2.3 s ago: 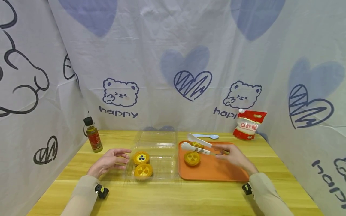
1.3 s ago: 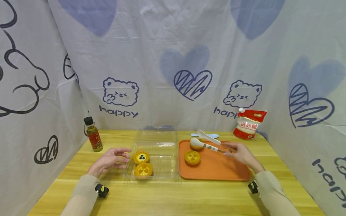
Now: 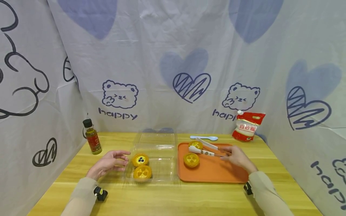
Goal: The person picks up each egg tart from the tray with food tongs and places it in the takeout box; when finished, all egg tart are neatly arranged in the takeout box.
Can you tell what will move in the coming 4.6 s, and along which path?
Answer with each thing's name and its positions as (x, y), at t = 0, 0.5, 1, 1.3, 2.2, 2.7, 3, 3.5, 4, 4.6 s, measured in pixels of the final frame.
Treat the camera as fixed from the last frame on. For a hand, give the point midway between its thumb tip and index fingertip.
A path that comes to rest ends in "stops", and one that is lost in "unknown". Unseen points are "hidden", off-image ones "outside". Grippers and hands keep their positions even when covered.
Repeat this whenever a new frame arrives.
white-tipped food tongs: (211, 149) (212, 150) (209, 148) (207, 147) (200, 148) (197, 148) (191, 150) (185, 153) (178, 155) (174, 156)
yellow egg tart: (196, 146) (196, 146) (194, 143) (190, 143) (183, 143) (179, 144) (173, 146) (167, 151) (161, 154) (157, 158)
right hand: (216, 151) (216, 150) (215, 148) (213, 148) (206, 149) (203, 150) (199, 151) (193, 153) (186, 154) (181, 154)

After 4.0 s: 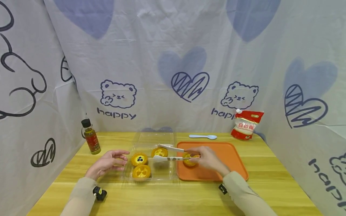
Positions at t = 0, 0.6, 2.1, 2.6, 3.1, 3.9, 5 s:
white-tipped food tongs: (177, 154) (173, 155) (173, 156) (174, 156) (175, 155) (191, 152) (208, 153)
yellow egg tart: (159, 154) (156, 157) stops
right hand: (185, 153) (180, 153) (181, 153) (181, 153) (183, 153) (198, 151) (214, 153)

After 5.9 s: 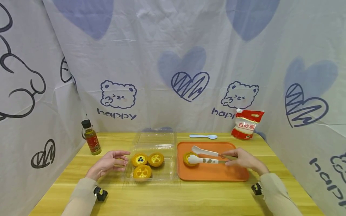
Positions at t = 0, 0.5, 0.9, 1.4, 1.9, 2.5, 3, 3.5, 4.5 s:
white-tipped food tongs: (212, 157) (210, 158) (209, 158) (209, 157) (209, 154) (203, 151) (197, 151) (189, 157) (183, 160)
yellow egg tart: (191, 160) (191, 160) (191, 158) (190, 158) (190, 155) (182, 151) (175, 153) (169, 161) (165, 170)
right hand: (218, 156) (216, 157) (216, 156) (216, 155) (215, 153) (210, 151) (204, 150) (196, 153) (189, 154)

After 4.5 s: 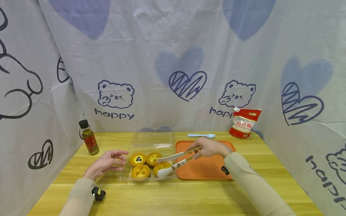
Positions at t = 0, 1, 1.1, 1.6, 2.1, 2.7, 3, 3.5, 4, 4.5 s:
white-tipped food tongs: (181, 159) (183, 158) (183, 158) (187, 156) (190, 154) (199, 152) (203, 152) (212, 151) (221, 148) (230, 148)
right hand: (187, 153) (189, 153) (190, 153) (193, 153) (198, 154) (206, 155) (210, 154) (217, 154) (225, 154) (234, 155)

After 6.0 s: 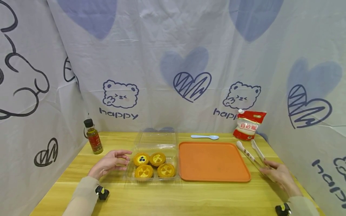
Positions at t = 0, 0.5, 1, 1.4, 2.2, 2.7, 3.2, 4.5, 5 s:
left hand: (131, 155) (131, 155) (131, 155) (131, 155) (131, 154) (131, 152) (133, 151) (137, 140) (137, 139)
right hand: (256, 161) (255, 165) (255, 166) (255, 166) (244, 159) (221, 160) (204, 160) (178, 144) (177, 142)

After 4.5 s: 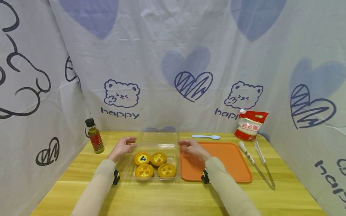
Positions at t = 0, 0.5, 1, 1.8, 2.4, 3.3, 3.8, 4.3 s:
clear plastic takeout box: (156, 158) (156, 158) (156, 155) (156, 151) (156, 152) (155, 156) stops
left hand: (138, 139) (138, 139) (136, 135) (134, 133) (133, 132) (133, 137) (132, 140) (131, 149)
right hand: (179, 144) (178, 142) (179, 138) (179, 136) (178, 138) (177, 137) (177, 141) (177, 149)

